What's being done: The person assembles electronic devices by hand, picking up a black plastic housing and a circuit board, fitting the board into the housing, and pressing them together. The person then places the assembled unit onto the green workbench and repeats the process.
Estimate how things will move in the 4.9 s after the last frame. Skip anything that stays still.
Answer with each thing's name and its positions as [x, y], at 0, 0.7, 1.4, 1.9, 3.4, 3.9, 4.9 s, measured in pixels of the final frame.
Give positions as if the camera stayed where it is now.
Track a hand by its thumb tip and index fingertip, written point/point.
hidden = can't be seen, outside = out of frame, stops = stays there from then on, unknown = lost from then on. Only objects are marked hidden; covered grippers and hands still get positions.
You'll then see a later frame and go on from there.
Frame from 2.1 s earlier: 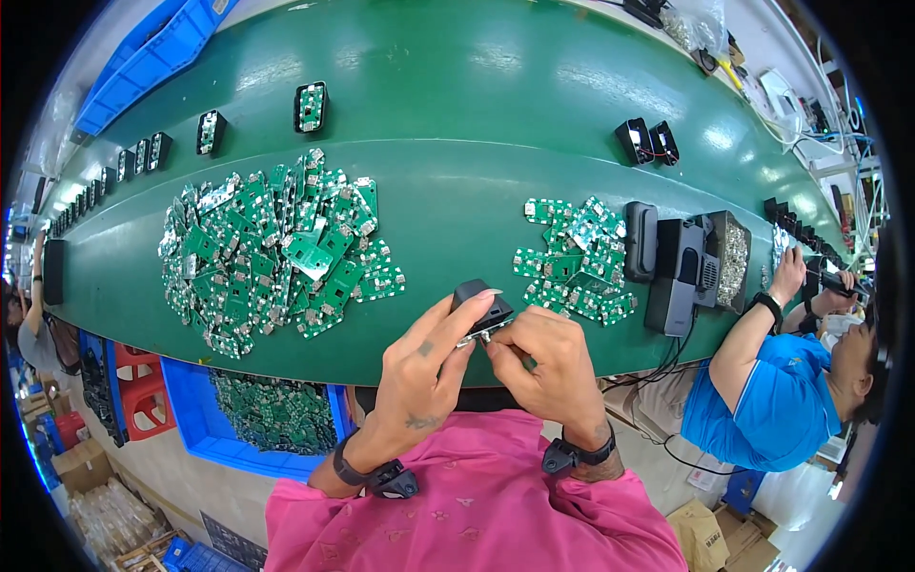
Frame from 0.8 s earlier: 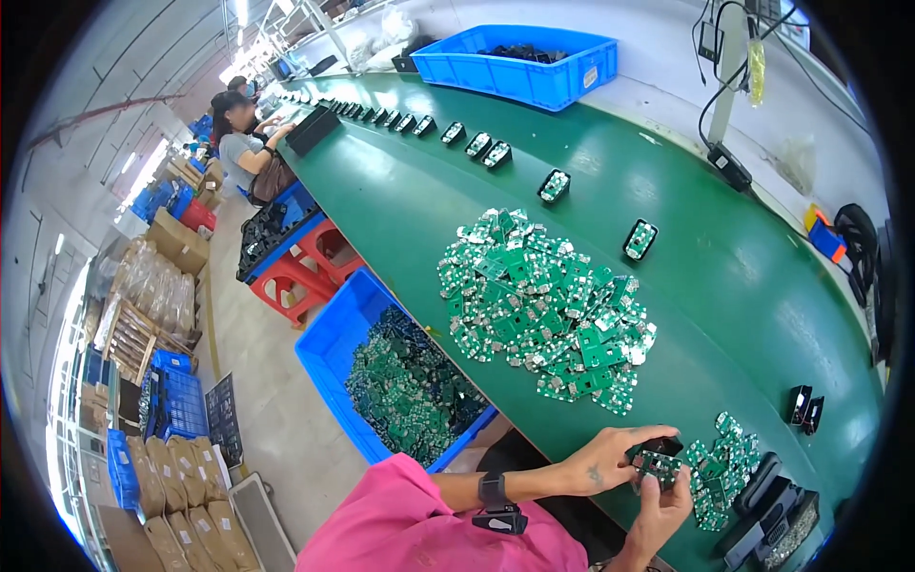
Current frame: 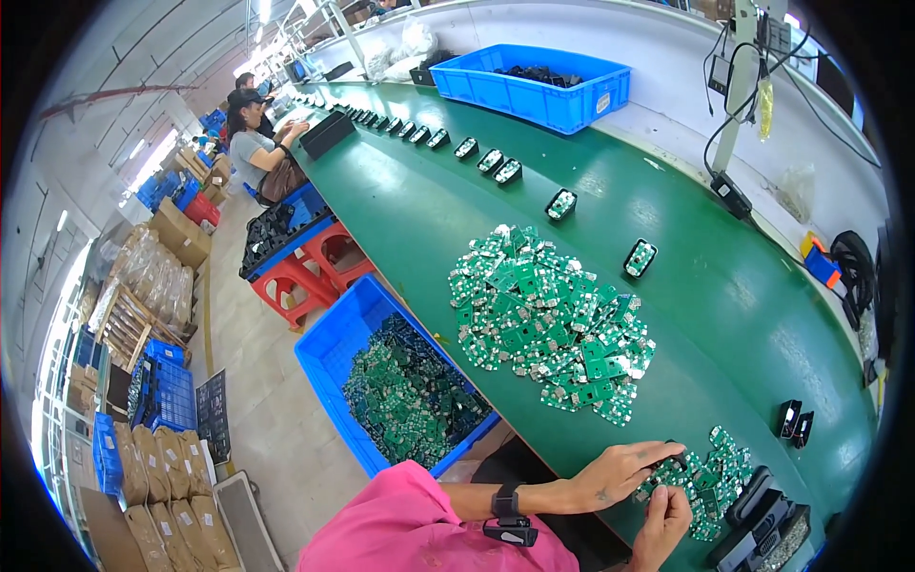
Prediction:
black plastic housing: [668, 460] [659, 468] [670, 470] [662, 469] [661, 438] [697, 305] [706, 310]
green circuit board: [671, 473] [668, 482] [669, 472] [662, 469] [660, 439] [698, 304] [706, 309]
black plastic housing: [788, 419] [788, 419] [788, 419] [788, 419] [788, 419] [788, 419] [663, 457]
left hand: [648, 471]/[680, 444] [648, 484]/[673, 449] [625, 476]/[655, 442] [635, 463]/[648, 444] [641, 437]/[654, 415] [619, 464]/[628, 457] [621, 499]/[648, 447]
right hand: [661, 487]/[657, 491] [661, 495]/[651, 507] [643, 484]/[639, 494] [641, 480]/[666, 453] [643, 448]/[657, 419] [695, 299]/[704, 293] [705, 511]/[727, 494]

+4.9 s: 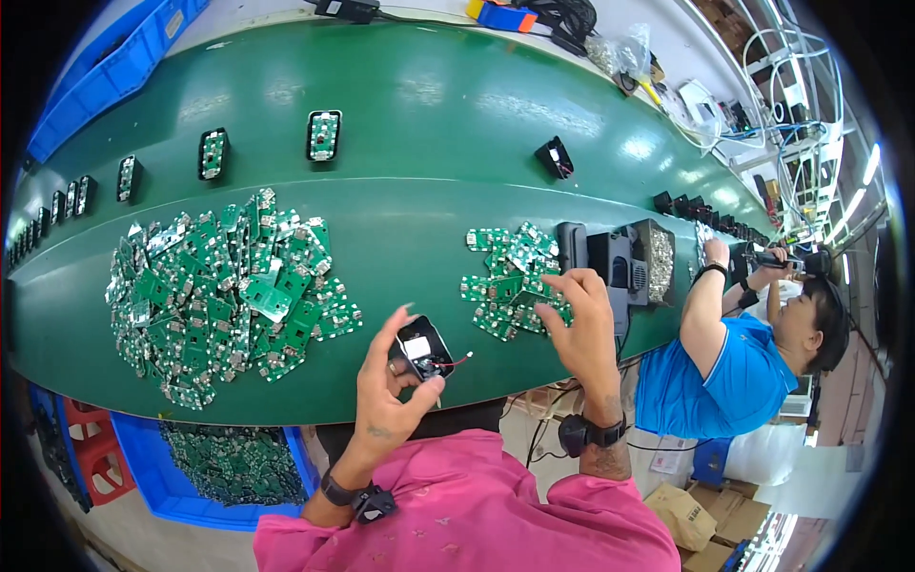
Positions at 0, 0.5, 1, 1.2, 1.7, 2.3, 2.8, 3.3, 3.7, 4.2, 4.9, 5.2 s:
black plastic housing: [423, 349] [463, 354] [449, 334] [451, 338] [453, 339] [441, 333] [445, 344] [457, 361] [459, 363] [452, 357] [449, 341] [456, 341]
green circuit board: hidden [519, 307] [459, 332] [460, 337] [481, 353] [462, 345] [464, 360] [465, 379] [465, 380] [461, 370] [475, 363] [478, 372]
left hand: [438, 384]/[411, 317] [489, 375]/[454, 319] [476, 365]/[436, 299] [466, 373]/[442, 300] [461, 379]/[444, 303] [450, 364]/[433, 301] [449, 375]/[445, 319] [447, 393]/[474, 337] [447, 394]/[479, 341] [447, 385]/[464, 337] [443, 364]/[434, 314] [457, 373]/[449, 319]
right hand: [538, 312]/[546, 282] [524, 330]/[531, 321] [487, 361]/[489, 347] [495, 370]/[488, 354] [497, 340]/[493, 331] [496, 346]/[494, 339] [487, 364]/[486, 365] [482, 394]/[487, 391] [484, 394]/[489, 390] [473, 378]/[476, 378] [496, 355]/[489, 357] [491, 354]/[494, 371]

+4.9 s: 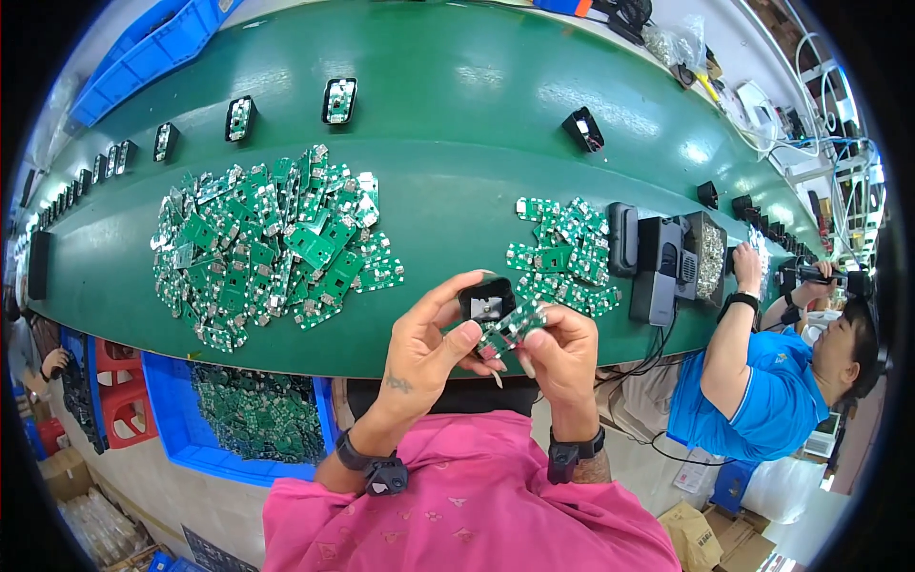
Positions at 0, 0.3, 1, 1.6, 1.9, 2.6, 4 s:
black plastic housing: [488, 305] [496, 307] [491, 289] [493, 312] [458, 309] [442, 308] [366, 331]
green circuit board: [512, 329] [514, 340] [496, 325] [489, 325] [458, 314] [442, 311] hidden
left hand: [478, 323]/[475, 274] [493, 338]/[490, 280] [475, 329]/[498, 282] [465, 325]/[492, 275] [439, 325]/[448, 269] [431, 307]/[428, 279] [393, 343]/[402, 306]
right hand: [535, 323]/[527, 325] [529, 321]/[531, 341] [504, 331]/[503, 341] [501, 322]/[509, 340] [473, 308]/[480, 321] [459, 308]/[453, 269] [402, 340]/[389, 312]

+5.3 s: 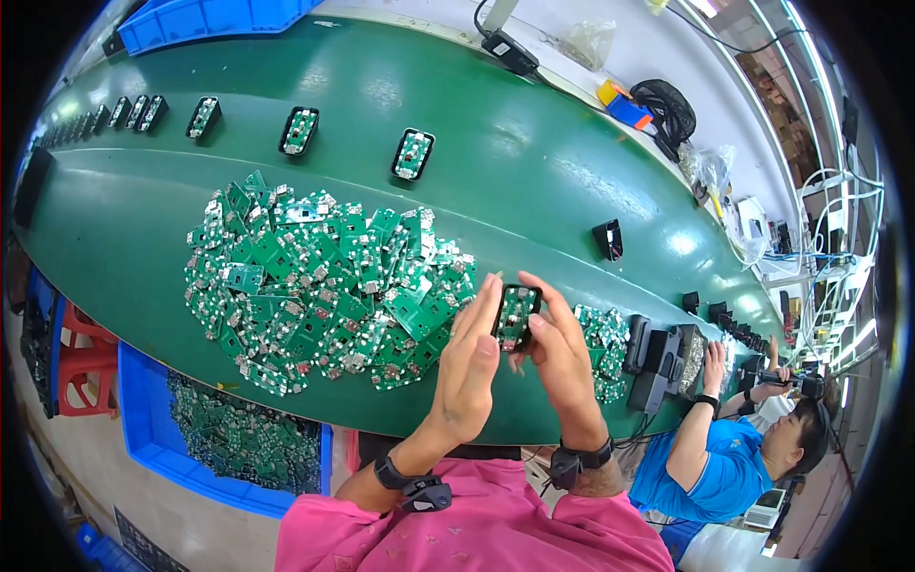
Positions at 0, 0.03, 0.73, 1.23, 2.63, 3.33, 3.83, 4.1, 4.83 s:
black plastic housing: [516, 316] [513, 314] [494, 199] [471, 167] stops
green circuit board: [515, 316] [512, 314] [492, 197] [471, 165] stops
black plastic housing: [608, 239] [608, 239] [608, 239] hidden [476, 391] [508, 393] [507, 369] [526, 372] [514, 375]
green circuit board: hidden hidden hidden hidden hidden [599, 368] [576, 374] [567, 383] [562, 388]
left hand: [469, 330]/[492, 279] [470, 331]/[489, 278] [512, 402]/[509, 378] [499, 397]/[500, 378] [528, 417]/[534, 365] [577, 383]/[550, 372] [566, 385]/[550, 346] [574, 406]/[569, 344] [550, 397]/[550, 355]
right hand: [535, 318]/[522, 278] [532, 314]/[516, 279] [508, 204]/[502, 192] [572, 215]/[599, 190] [596, 352]/[611, 337] [615, 385]/[600, 376] [586, 398]/[588, 379] [582, 396]/[585, 379] [576, 393]/[575, 389]

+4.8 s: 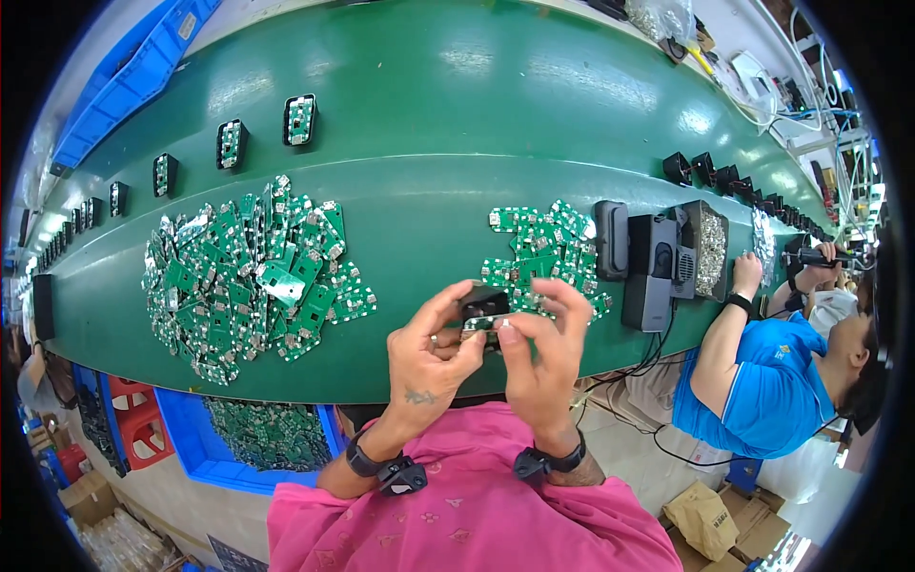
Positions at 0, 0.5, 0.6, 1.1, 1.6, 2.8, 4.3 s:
black plastic housing: [485, 309] [475, 316] [480, 322] [453, 311] [449, 320] [435, 318] [402, 291]
green circuit board: [488, 323] [477, 339] [482, 344] [462, 331] [469, 327] [437, 324] [402, 294]
left hand: [480, 336]/[467, 283] [460, 345]/[448, 286] [458, 347]/[454, 293] [456, 336]/[448, 290] [455, 342]/[452, 284] [429, 328]/[421, 286] [387, 291]/[368, 256]
right hand: [504, 327]/[503, 322] [496, 353]/[502, 352] [494, 357]/[501, 356] [486, 336]/[491, 330] [489, 325]/[489, 332] [455, 337]/[466, 348] [421, 277]/[409, 242]

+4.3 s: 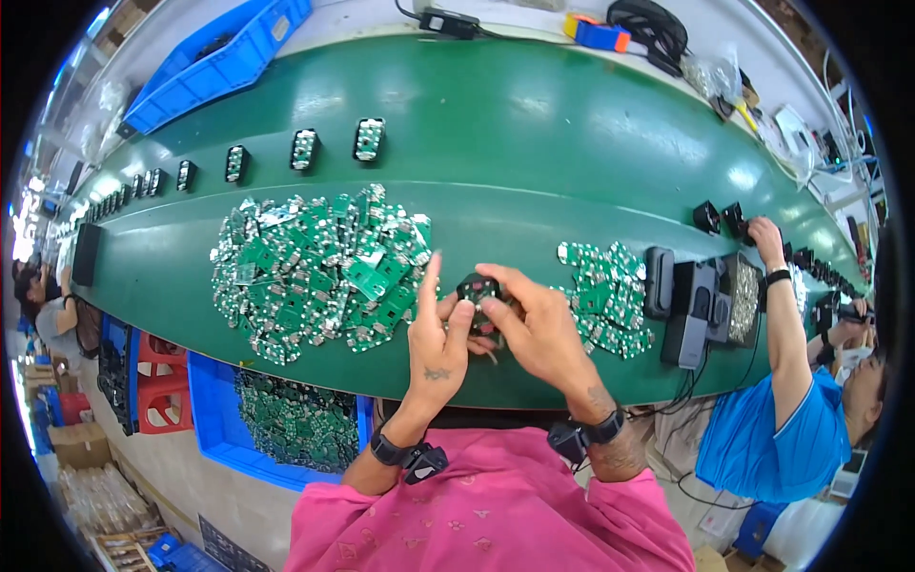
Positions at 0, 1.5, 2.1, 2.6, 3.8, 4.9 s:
black plastic housing: [479, 300] [418, 144] [427, 372] [446, 289] [402, 140] [402, 140]
green circuit board: [479, 303] [417, 144] [427, 204] [441, 290] [402, 138] [402, 138]
black plastic housing: [706, 217] [706, 217] [706, 217] [706, 217] [692, 215] [491, 351]
left hand: [462, 301]/[446, 269] [462, 340]/[461, 330] [441, 388]/[435, 314] [435, 319]/[421, 269] [458, 341]/[460, 328] [506, 387]/[464, 317]
right hand: [494, 293]/[487, 260] [429, 164]/[430, 119] [466, 387]/[435, 340] [469, 301]/[465, 249] [692, 207]/[688, 177] [524, 417]/[547, 375]

